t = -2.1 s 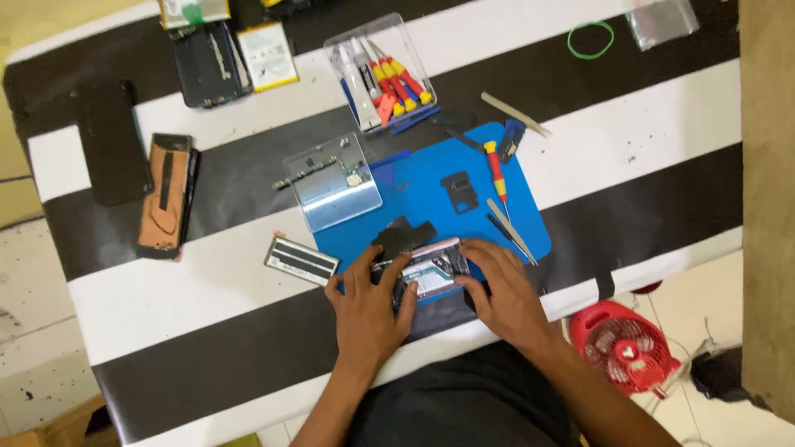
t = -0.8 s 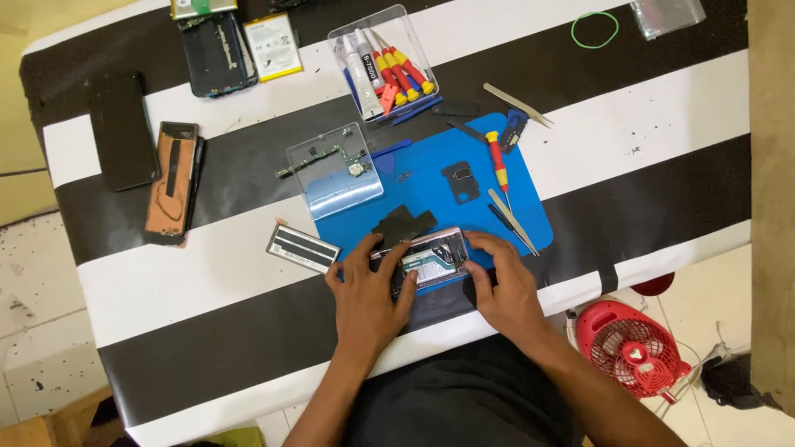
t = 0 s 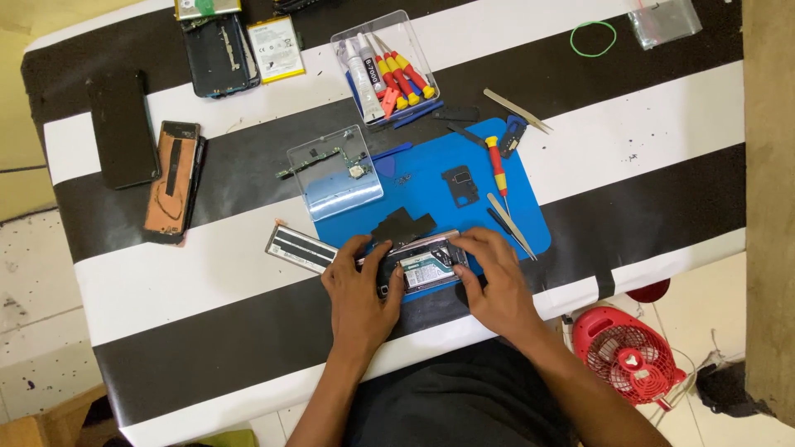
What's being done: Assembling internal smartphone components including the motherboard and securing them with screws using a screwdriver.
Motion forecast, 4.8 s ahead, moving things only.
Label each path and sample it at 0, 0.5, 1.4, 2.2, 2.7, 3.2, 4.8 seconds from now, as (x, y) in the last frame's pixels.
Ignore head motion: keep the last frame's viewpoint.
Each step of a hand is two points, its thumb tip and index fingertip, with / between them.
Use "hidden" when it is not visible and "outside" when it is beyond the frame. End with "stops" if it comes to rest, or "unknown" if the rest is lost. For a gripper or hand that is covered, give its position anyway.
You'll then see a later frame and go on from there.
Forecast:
left hand: (398, 270)/(388, 246) (397, 271)/(387, 246) (394, 266)/(387, 243) (387, 265)/(373, 236) (384, 263)/(375, 241) (380, 261)/(372, 240) unknown
right hand: (460, 265)/(452, 240) (478, 251)/(471, 242) (474, 251)/(464, 244) (466, 254)/(462, 241) (465, 254)/(464, 240) (465, 254)/(464, 240) (463, 258)/(467, 235)

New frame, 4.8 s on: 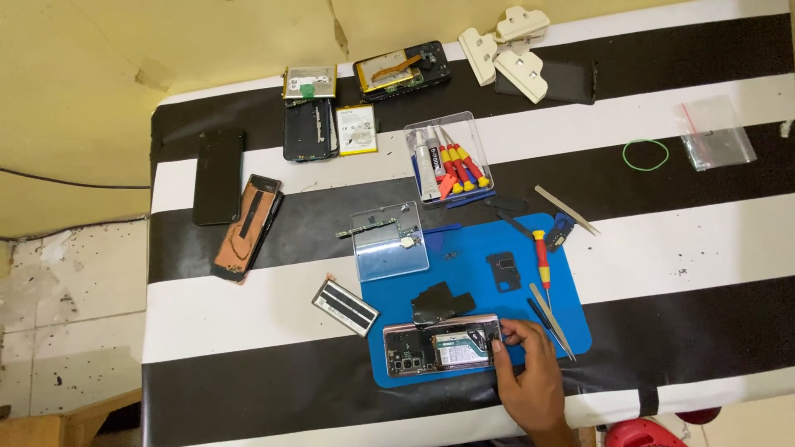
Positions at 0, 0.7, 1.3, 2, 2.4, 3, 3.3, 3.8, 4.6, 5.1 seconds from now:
silver tweezers: (550, 318) (550, 318) (550, 318) (550, 318) (550, 318) (539, 310) (533, 315) (573, 290) (527, 279) (527, 279)
small black screwdriver: (542, 317) (542, 317) (542, 317) (542, 317) (542, 317) (542, 317) (523, 317) (511, 292) stops
right hand: (498, 345)/(505, 322) (497, 348)/(506, 325) outside/(474, 437) unknown

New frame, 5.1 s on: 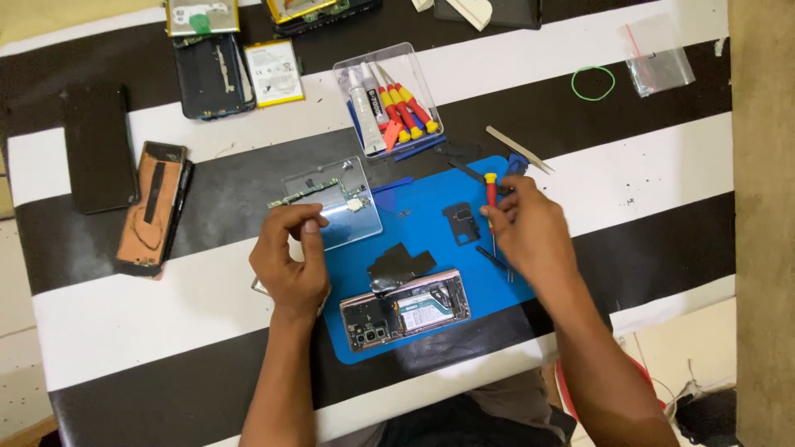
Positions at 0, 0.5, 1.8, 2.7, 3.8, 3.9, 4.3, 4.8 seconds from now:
red and yellow screwdriver: (492, 204) (514, 200) (520, 222) (506, 246) stops
left hand: (302, 218)/(318, 209) (306, 215)/(324, 206) (358, 229)/(371, 215) (432, 275)/(435, 262) (440, 275)/(434, 272) stops
right hand: (491, 210)/(503, 184) (511, 206)/(538, 162) (519, 229)/(556, 187) (508, 252)/(545, 220) stops

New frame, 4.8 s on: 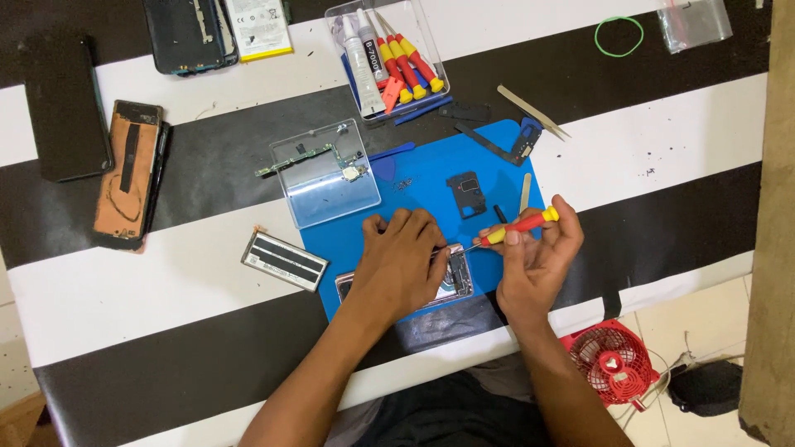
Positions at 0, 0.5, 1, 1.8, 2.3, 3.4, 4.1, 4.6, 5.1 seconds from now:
red and yellow screwdriver: (519, 226) (513, 239) (478, 255) (479, 253) (488, 243) (510, 221) (510, 236) (510, 235) (474, 252)
right hand: (517, 232)/(559, 198) (508, 244)/(553, 213) (471, 265)/(485, 247) (472, 259)/(488, 238) (481, 253)/(510, 225) (497, 229)/(546, 185) (493, 243)/(544, 207) (496, 243)/(546, 207) (470, 261)/(478, 248)

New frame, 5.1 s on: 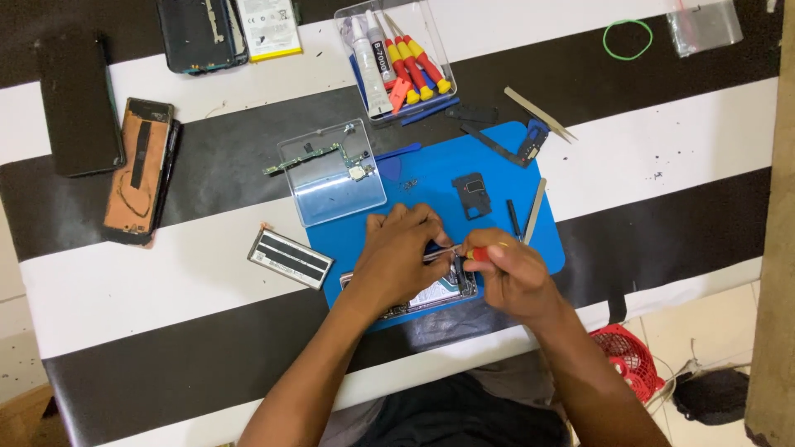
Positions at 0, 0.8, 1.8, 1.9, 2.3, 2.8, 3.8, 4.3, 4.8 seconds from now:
red and yellow screwdriver: (479, 253) (482, 253) (484, 251) (483, 251) (486, 249) (492, 252) (487, 256) (493, 238) (480, 256)
right hand: (476, 262)/(484, 249) (471, 253)/(492, 227) (481, 258)/(489, 237) (484, 255)/(484, 243) (478, 254)/(488, 232) (479, 256)/(507, 232) (479, 258)/(510, 240) (478, 246)/(511, 216) (477, 258)/(494, 243)

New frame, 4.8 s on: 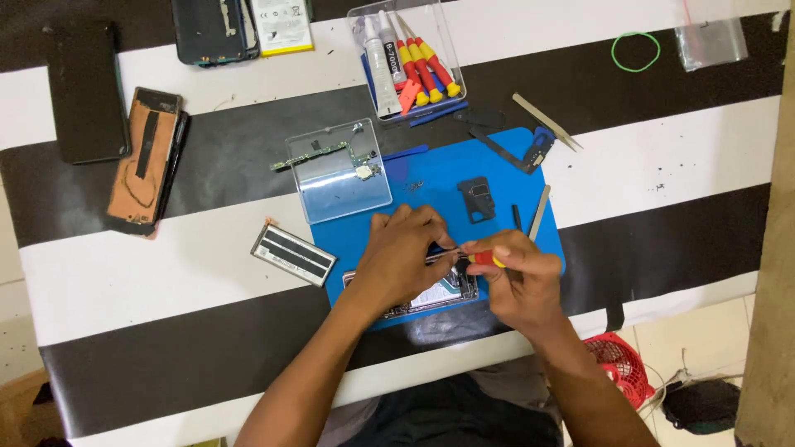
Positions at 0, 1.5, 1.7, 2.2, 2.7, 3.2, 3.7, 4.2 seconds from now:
red and yellow screwdriver: (482, 258) (480, 244) (488, 250) (489, 254) (481, 264) (493, 246) (491, 252) (479, 254)
right hand: (479, 260)/(496, 246) (474, 261)/(493, 223) (484, 254)/(498, 228) (481, 261)/(492, 243) (483, 261)/(490, 246) (487, 249)/(503, 222) (484, 259)/(505, 240) (471, 259)/(478, 238)

